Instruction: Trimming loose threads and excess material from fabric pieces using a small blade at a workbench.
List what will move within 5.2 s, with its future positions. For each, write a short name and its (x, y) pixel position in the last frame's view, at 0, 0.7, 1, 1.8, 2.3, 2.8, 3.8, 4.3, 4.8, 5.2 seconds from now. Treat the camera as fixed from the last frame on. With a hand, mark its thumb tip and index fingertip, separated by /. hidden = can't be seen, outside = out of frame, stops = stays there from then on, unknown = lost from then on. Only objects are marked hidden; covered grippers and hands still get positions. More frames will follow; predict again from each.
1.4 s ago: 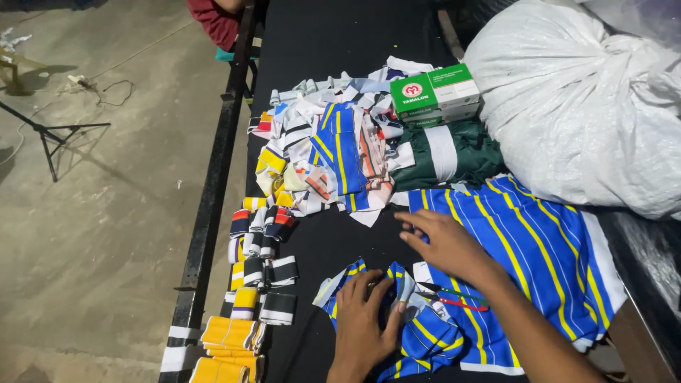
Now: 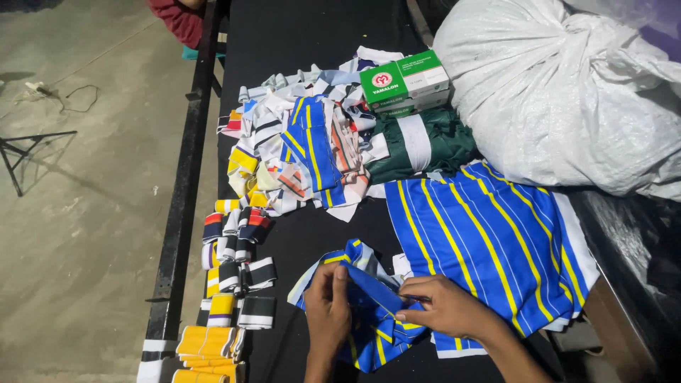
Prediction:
blue fabric piece with yellow stripes: (367, 303) (369, 306) (372, 311) (356, 311) (357, 315) (336, 311) (365, 307) (372, 308) (369, 302) (376, 297)
red and green thread snips: hidden (401, 306) (408, 316) (396, 328) (420, 325) (441, 323) (447, 321) (481, 318) (447, 306) (461, 280)
left hand: (340, 270)/(348, 274) (374, 288)/(384, 291) (385, 295)/(390, 295) (315, 281)/(329, 283) (280, 274)/(294, 283) (226, 287)/(239, 276) (343, 275)/(350, 287) (347, 279)/(363, 248) (362, 279)/(360, 279) (365, 299)/(388, 302)
right hand: (395, 316)/(401, 315) (383, 316)/(377, 299) (384, 317)/(389, 306) (379, 333)/(404, 328) (412, 310)/(409, 314) (429, 339)/(420, 319) (412, 320)/(415, 313) (431, 320)/(445, 312) (414, 318)/(406, 299) (421, 282)/(419, 273)

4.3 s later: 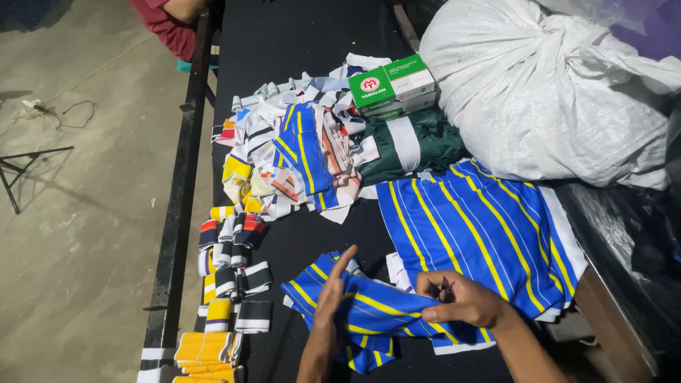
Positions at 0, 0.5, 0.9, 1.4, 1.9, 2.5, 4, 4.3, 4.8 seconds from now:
blue fabric piece with yellow stripes: (364, 305) (362, 300) (368, 295) (364, 300) (357, 304) (354, 302) stops
red and green thread snips: (444, 292) (425, 290) (437, 265) (432, 269) (426, 271) (423, 272) (422, 288) (423, 294) (418, 292)
left hand: (338, 278)/(354, 247) (355, 278)/(353, 278) (358, 298)/(381, 299) (364, 322)/(385, 316) (390, 297)/(397, 301) (394, 315)/(406, 308) (392, 295)/(394, 279) (395, 299)/(398, 283) (399, 300)/(400, 285)
right hand: (423, 314)/(436, 306) (407, 314)/(399, 297) (412, 278)/(410, 270) (409, 281)/(412, 280) (402, 283)/(403, 283) (400, 279)/(399, 281) (411, 299)/(398, 287) (419, 306)/(409, 306) (415, 299)/(402, 297)

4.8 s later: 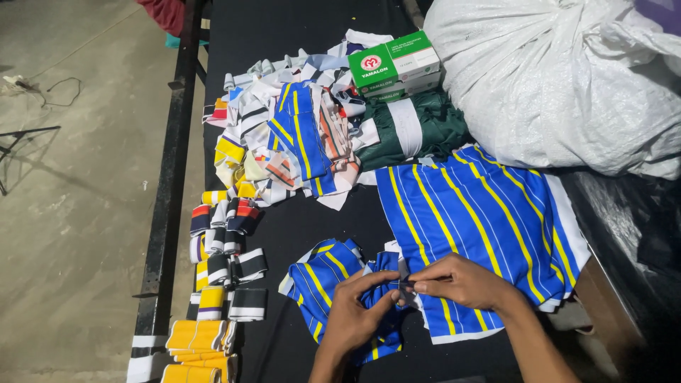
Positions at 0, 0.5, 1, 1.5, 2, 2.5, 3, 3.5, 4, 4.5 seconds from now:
right hand: (415, 290)/(401, 286) (413, 289)/(402, 293) (416, 289)/(400, 288) (415, 290)/(402, 284) (412, 288)/(423, 305) (416, 289)/(403, 290) (413, 289)/(420, 305) (415, 290)/(405, 292) stops

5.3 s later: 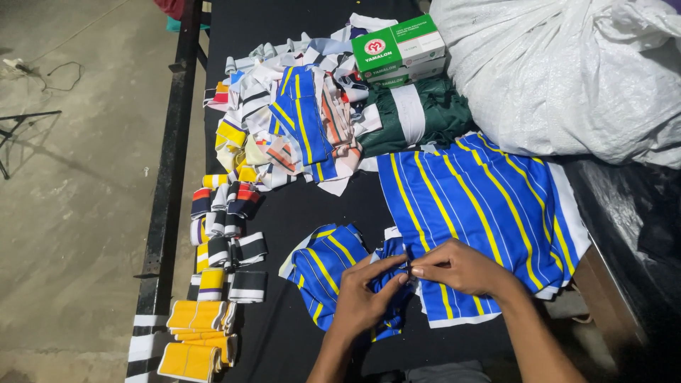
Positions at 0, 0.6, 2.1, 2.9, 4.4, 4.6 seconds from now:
right hand: (413, 272)/(419, 289) (414, 269)/(432, 286) (417, 275)/(405, 278) (416, 274)/(430, 290) (415, 275)/(435, 289) (413, 276)/(440, 287)

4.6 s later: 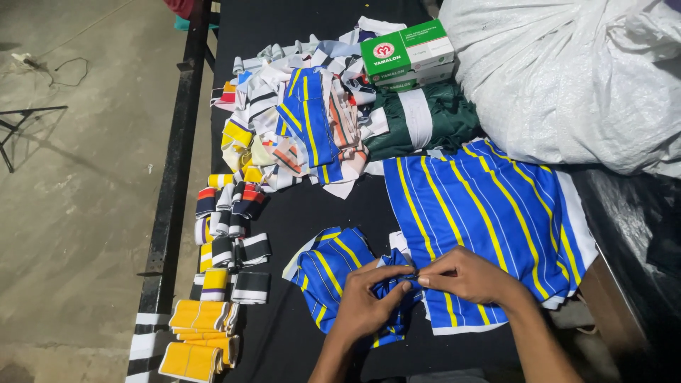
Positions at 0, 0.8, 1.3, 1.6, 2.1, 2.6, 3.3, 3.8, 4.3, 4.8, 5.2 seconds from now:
red and green thread snips: (427, 274) (425, 276) (426, 276) (424, 277) (425, 277) (425, 277) (432, 260) (438, 256) (435, 259) (435, 251) (436, 250)
left hand: (410, 282)/(414, 270) (411, 284)/(415, 268) (412, 285)/(414, 268) (412, 286)/(416, 269) (412, 286)/(414, 267) (413, 286)/(416, 268) (399, 277)/(399, 242) (369, 263)/(382, 253) (398, 289)/(393, 283) (391, 280)/(405, 282) (405, 288)/(408, 288)
right hand: (418, 281)/(445, 293) (416, 282)/(442, 294) (417, 283)/(445, 295) (416, 283)/(440, 295) (417, 284)/(432, 299) (416, 283)/(434, 299) (411, 269)/(409, 265) (422, 271)/(422, 267) (424, 274)/(413, 260) (417, 265)/(421, 265) (417, 261)/(415, 255)

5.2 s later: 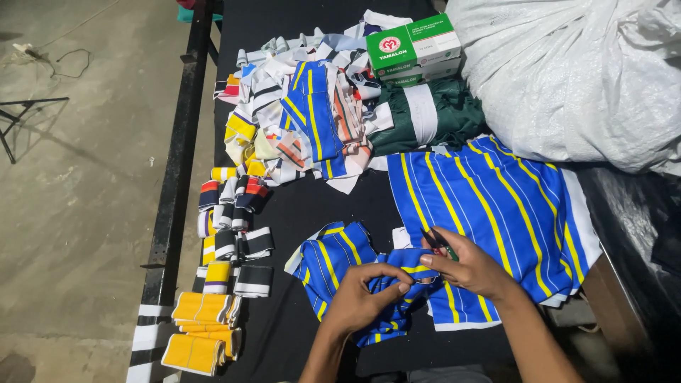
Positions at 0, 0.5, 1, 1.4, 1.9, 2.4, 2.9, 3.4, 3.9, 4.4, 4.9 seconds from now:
red and green thread snips: (441, 246) (449, 239) (438, 268) stops
left hand: (410, 283)/(413, 283) (406, 281)/(408, 272) (401, 270)/(401, 257) (402, 271)/(403, 259) (407, 275)/(408, 261) (406, 276)/(409, 262) (407, 276)/(409, 263) (409, 276)/(410, 262) stops
right hand: (421, 257)/(419, 251) (429, 241)/(424, 238) (425, 274)/(412, 266) (423, 274)/(413, 264) (421, 276)/(412, 268) (423, 276)/(413, 268) (423, 274)/(413, 272) (420, 276)/(410, 267) (419, 276)/(409, 270) (418, 277)/(414, 284) (417, 277)/(414, 284)

